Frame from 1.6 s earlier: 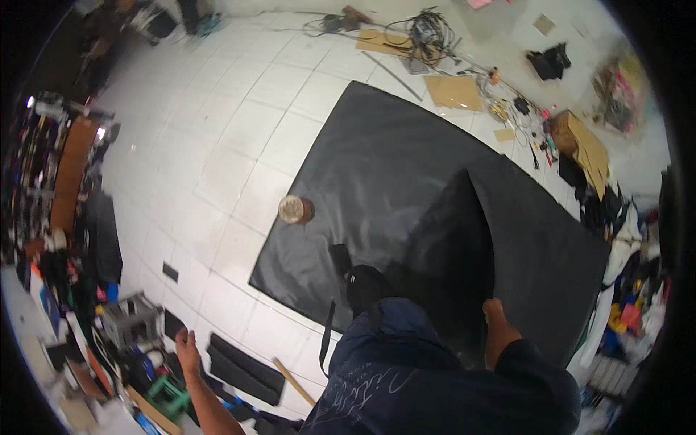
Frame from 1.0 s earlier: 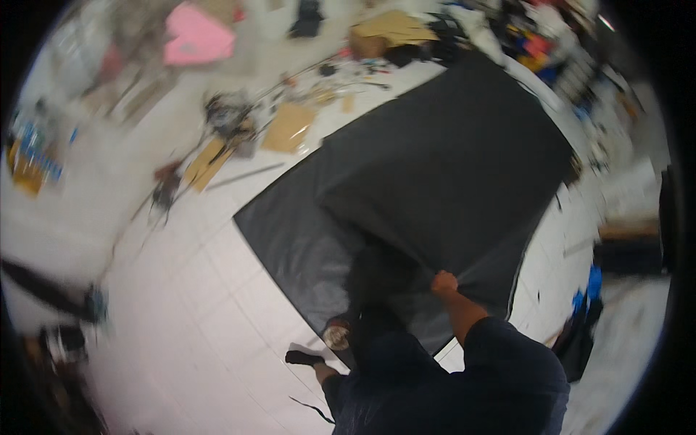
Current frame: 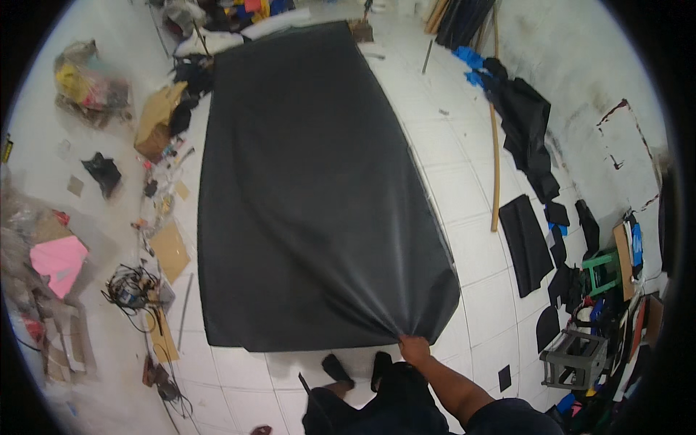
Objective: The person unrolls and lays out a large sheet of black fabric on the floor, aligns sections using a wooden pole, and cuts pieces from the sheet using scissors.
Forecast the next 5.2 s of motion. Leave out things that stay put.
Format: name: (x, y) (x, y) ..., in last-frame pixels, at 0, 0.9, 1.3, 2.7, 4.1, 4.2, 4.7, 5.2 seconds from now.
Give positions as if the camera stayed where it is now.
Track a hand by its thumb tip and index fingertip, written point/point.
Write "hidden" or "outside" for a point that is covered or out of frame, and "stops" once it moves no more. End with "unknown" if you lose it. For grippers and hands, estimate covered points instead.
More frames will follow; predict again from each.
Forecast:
large black fabric sheet: (315, 196) (336, 242) (316, 241) (329, 267) (354, 250) stops
red tin can with crusty lid: (352, 321) (352, 321) (352, 321) (354, 342) (358, 351) stops
left hand: (268, 427)/(270, 424) (279, 324)/(277, 315) (276, 320)/(275, 316) (282, 316)/(284, 317) (265, 328)/(269, 329) (275, 331)/(279, 333) (278, 336)/(278, 341) (274, 335)/(276, 340)
right hand: (401, 344)/(405, 343) (402, 300)/(401, 293) (416, 293)/(417, 288) (358, 346)/(362, 339) (435, 293)/(439, 297) (438, 303)/(442, 308) stops

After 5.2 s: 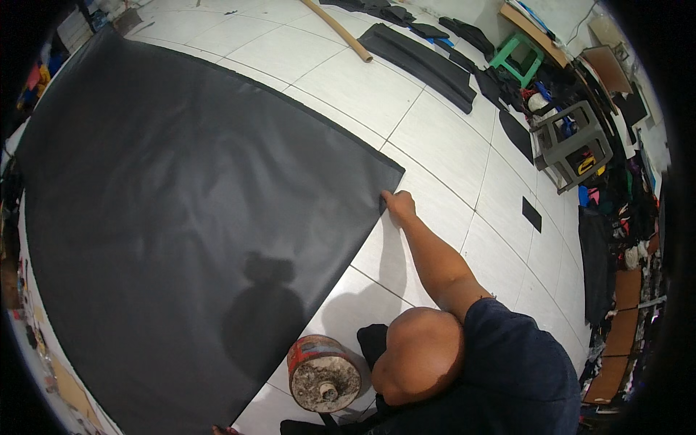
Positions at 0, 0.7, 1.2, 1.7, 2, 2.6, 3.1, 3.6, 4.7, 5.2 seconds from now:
large black fabric sheet: (185, 212) (187, 215) (199, 278) (167, 313) (140, 344) (139, 345) (123, 322) (123, 284) (90, 163) (90, 163)
red tin can with crusty lid: (324, 374) (324, 374) (324, 374) (324, 374) (324, 374) (324, 374) (324, 374) (324, 374) (266, 349) (263, 334)
left hand: (213, 425)/(220, 429) (219, 429)/(225, 430) (218, 428)/(226, 430) outside/(212, 434) outside outside outside (245, 395)/(214, 385) (252, 417)/(211, 390) (251, 418)/(215, 391)
right hand: (383, 193)/(396, 199) (379, 185)/(393, 172) (330, 261)/(323, 249) (340, 293)/(325, 282) (337, 293)/(320, 280) (342, 291)/(324, 276) (338, 300)/(323, 279) (331, 313)/(317, 293) (286, 359)/(287, 346) (276, 355)/(263, 343)

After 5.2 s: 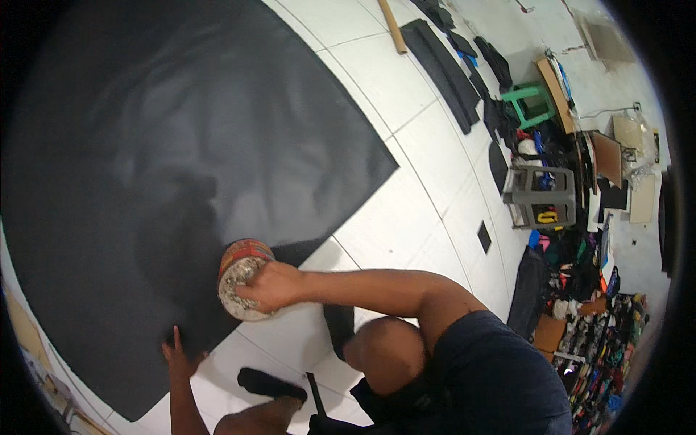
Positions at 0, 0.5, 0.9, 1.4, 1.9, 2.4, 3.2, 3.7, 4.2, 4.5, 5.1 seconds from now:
large black fabric sheet: (174, 169) (174, 169) (174, 169) (174, 169) (174, 169) (174, 169) (174, 169) (174, 169) hidden hidden outside
left hand: (204, 359)/(172, 328) (350, 407)/(315, 381) (116, 433)/(87, 407) (232, 77)/(216, 127) unknown
right hand: (256, 302)/(245, 288) (460, 336)/(455, 320) (521, 287)/(519, 295) (522, 76)/(521, 80) (484, 17)/(485, 24) outside unknown

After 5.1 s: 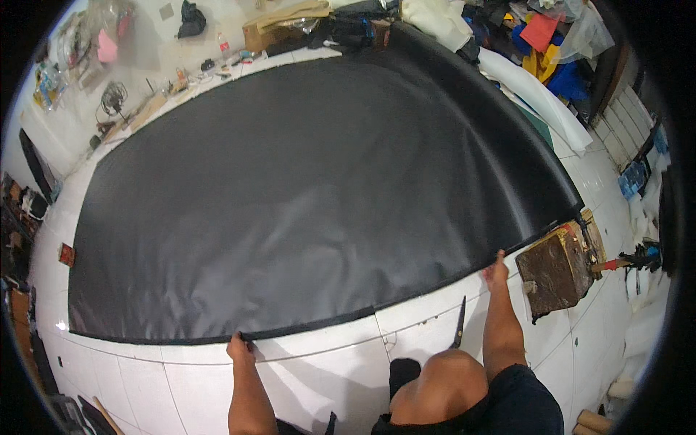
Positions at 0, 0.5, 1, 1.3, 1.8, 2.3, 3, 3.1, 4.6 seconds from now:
large black fabric sheet: (310, 196) (320, 232) (272, 226) (232, 235) (248, 215) (338, 233) stops
large black scissors: (460, 324) (460, 324) (460, 324) (460, 324) (460, 324) (456, 336) (449, 341) (437, 342) (381, 330)
left hand: (237, 331)/(239, 335) (243, 329)/(247, 329) (249, 327)/(256, 331) (249, 330)/(255, 336) (256, 326)/(263, 331) (273, 330)/(260, 325) (361, 322)/(364, 312) (362, 322)/(365, 312) (369, 317)/(369, 313)
right hand: (500, 248)/(489, 255) (453, 271)/(461, 278) (459, 266)/(462, 273) (391, 293)/(397, 280) (391, 329)/(393, 305) (441, 365)/(454, 362) (440, 372)/(447, 366) (437, 373)/(443, 368) (378, 355)/(385, 364)

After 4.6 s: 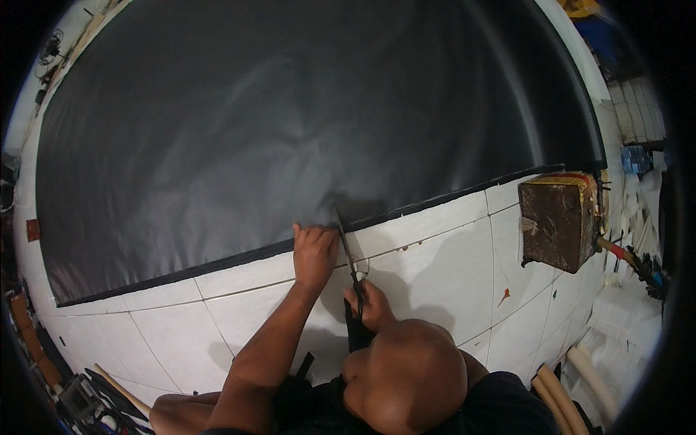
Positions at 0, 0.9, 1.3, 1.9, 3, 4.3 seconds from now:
large black scissors: (350, 261) (335, 227) (340, 190) (324, 123) (288, 23) outside
left hand: (335, 239)/(335, 234) (332, 261)/(329, 236) (326, 264)/(327, 240) (326, 267)/(327, 240) (331, 274)/(328, 245) (285, 97)/(263, 81)
right hand: (346, 289)/(355, 298) (334, 252)/(344, 265) (323, 220)/(332, 234) (310, 179)/(320, 203) (287, 88)/(299, 112) (274, 47)/(285, 63)

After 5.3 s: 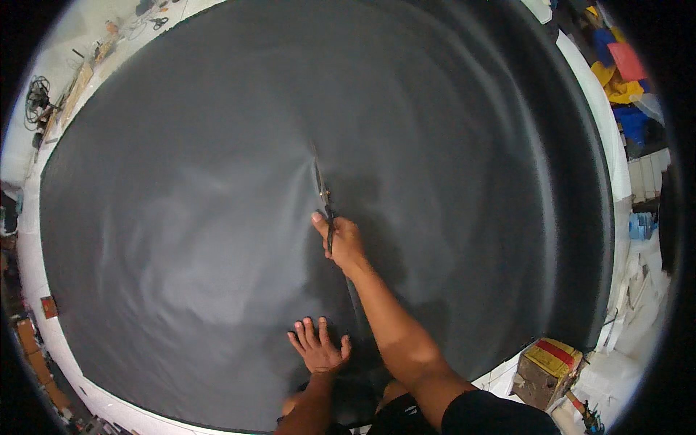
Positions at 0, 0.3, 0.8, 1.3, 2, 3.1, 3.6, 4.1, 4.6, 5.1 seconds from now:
large black scissors: (324, 197) (315, 165) (311, 134) (310, 139) (294, 71) (277, 10) outside (433, 191) (436, 236) (445, 293)
left hand: (343, 335)/(320, 318) (342, 337)/(319, 321) (294, 231)/(274, 223) (277, 136)/(256, 118) unknown
right hand: (314, 215)/(326, 236) (301, 180)/(316, 203) (298, 143)/(313, 166) (297, 157)/(309, 179) (283, 81)/(294, 101) (268, 13)/(277, 26) outside/(277, 8) (404, 188)/(426, 184) (419, 253)/(446, 240) (440, 329)/(449, 322)

